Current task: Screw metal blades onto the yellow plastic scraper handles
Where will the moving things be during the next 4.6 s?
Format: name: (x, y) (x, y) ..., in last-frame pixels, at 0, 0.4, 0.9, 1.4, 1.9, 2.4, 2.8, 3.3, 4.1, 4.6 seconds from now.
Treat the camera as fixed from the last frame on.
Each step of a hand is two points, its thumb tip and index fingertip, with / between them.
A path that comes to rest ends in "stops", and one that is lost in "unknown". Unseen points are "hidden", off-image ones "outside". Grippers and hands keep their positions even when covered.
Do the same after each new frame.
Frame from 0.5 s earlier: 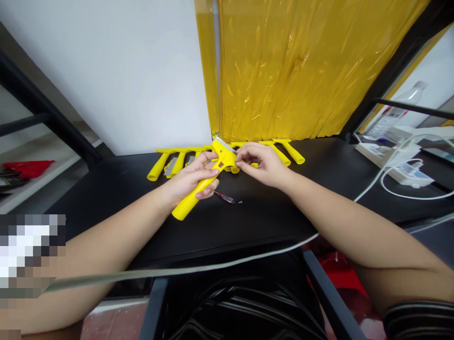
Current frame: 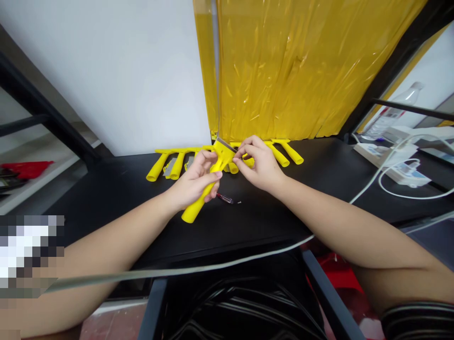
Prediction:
yellow scraper with metal blade: (212, 177) (211, 173) (202, 167) stops
small red-and-black screwdriver: (224, 197) (224, 197) (222, 193) (245, 155) stops
left hand: (225, 173)/(217, 162) (224, 173)/(214, 161) (213, 164)/(205, 152) (213, 164)/(202, 154) (213, 164)/(204, 154) stops
right hand: (236, 159)/(237, 162) (228, 162)/(236, 167) (227, 196)/(226, 197) (249, 159)/(250, 156) (247, 159)/(250, 157) (247, 152)/(251, 162) (247, 157)/(251, 156) (245, 152)/(248, 161) (244, 156)/(251, 159) (245, 151)/(251, 163)

